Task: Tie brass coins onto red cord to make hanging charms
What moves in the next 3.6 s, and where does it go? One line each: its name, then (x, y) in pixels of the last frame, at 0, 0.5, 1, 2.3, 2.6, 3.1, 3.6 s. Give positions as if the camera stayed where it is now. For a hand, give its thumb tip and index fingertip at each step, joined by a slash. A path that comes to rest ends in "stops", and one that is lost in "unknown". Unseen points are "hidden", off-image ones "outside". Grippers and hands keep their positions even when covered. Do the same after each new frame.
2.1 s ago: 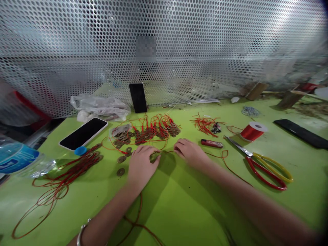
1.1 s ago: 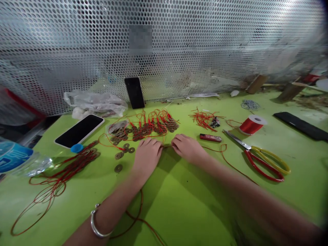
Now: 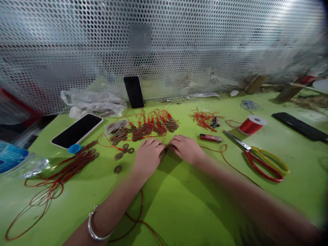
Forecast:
long red cord: (141, 208) (141, 206) (141, 204) (141, 201) (141, 204) (141, 200) (140, 199)

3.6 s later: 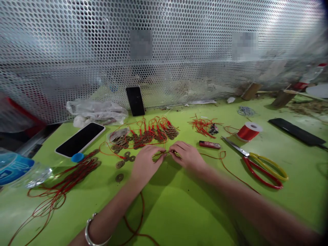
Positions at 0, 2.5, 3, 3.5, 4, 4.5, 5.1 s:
long red cord: (142, 208) (120, 224) outside (117, 244) (123, 230) (126, 222) (127, 220)
short red cord piece: hidden hidden hidden hidden (207, 123) (173, 167) (179, 167)

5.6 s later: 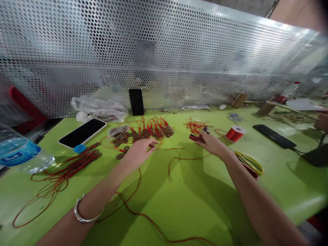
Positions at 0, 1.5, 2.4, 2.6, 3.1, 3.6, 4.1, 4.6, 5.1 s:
red lighter: (196, 139) (175, 143) (173, 143) (173, 143) (174, 142) (174, 141) (174, 142) (174, 142) (184, 136)
left hand: (154, 148)/(158, 145) (153, 137)/(152, 139) (156, 142)/(156, 144) (157, 143)/(156, 145) (157, 144)/(157, 146) (158, 144)/(158, 147) (158, 144)/(157, 147) (158, 144)/(158, 146) (154, 141)/(155, 143)
right hand: (197, 142)/(199, 140) (174, 141)/(173, 144) unknown

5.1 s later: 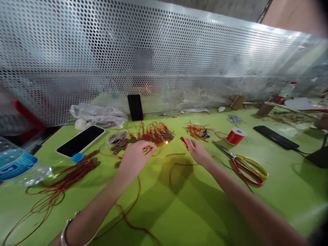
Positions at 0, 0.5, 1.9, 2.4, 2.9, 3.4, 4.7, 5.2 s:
long red cord: (125, 216) (160, 152) (136, 193) (136, 196) (136, 197) (135, 201) (133, 205) (133, 205)
short red cord piece: (175, 154) (175, 154) (169, 152) stops
red lighter: (184, 141) (191, 145) (198, 144) stops
left hand: (154, 148)/(155, 150) (150, 152)/(153, 156) (155, 157)/(156, 160) (155, 157)/(156, 160) (156, 157)/(156, 159) (162, 159)/(164, 157) stops
right hand: (184, 138)/(187, 150) (192, 144)/(193, 144) (173, 153)/(173, 154) (173, 153)/(173, 154) (173, 153)/(174, 154) (172, 156)/(169, 156) stops

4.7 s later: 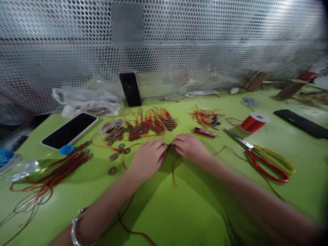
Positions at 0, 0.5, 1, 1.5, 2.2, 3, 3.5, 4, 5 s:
long red cord: (130, 203) (130, 203) (130, 203) (129, 204) (130, 208) (132, 210) (128, 220) (127, 221) (133, 206)
short red cord piece: (170, 145) (170, 144) (171, 144) (171, 144) (177, 140) (174, 141) (175, 142) (175, 144) hidden
left hand: (164, 153)/(168, 147) (163, 153)/(167, 148) (163, 152)/(167, 146) (165, 152)/(169, 148) (166, 143)/(168, 146) (168, 140)/(170, 141) (171, 144)/(172, 143) (171, 145)/(172, 144) (177, 148)/(176, 150)
right hand: (174, 147)/(172, 147) (174, 145)/(173, 145) (175, 144)/(173, 144) (175, 143)/(173, 143) (178, 140)/(176, 140) (176, 143)/(175, 142) (176, 143)/(174, 144) (177, 145)/(175, 146) (179, 145)/(175, 142)

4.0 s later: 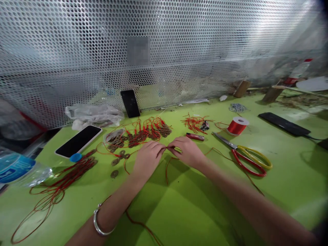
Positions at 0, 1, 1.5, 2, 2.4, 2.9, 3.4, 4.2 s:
long red cord: (127, 213) (131, 198) (127, 194) (161, 152) (160, 156) (163, 155) (162, 148) (150, 145)
red and yellow scissors: (239, 150) (239, 150) (236, 150) (214, 134) (178, 136) (181, 136) (186, 136) (184, 154)
left hand: (164, 149)/(165, 148) (167, 151)/(167, 152) (157, 138)/(156, 140) (161, 141)/(160, 142) (160, 141)/(160, 139) (163, 146)/(166, 142) (166, 145)/(167, 144) (157, 137)/(157, 136)
right hand: (169, 148)/(168, 150) (169, 148)/(166, 145) (241, 157)/(244, 156) (183, 148)/(186, 144) (158, 146)/(170, 142) (162, 149)/(176, 142) (165, 147)/(179, 141) (179, 162)/(180, 163)

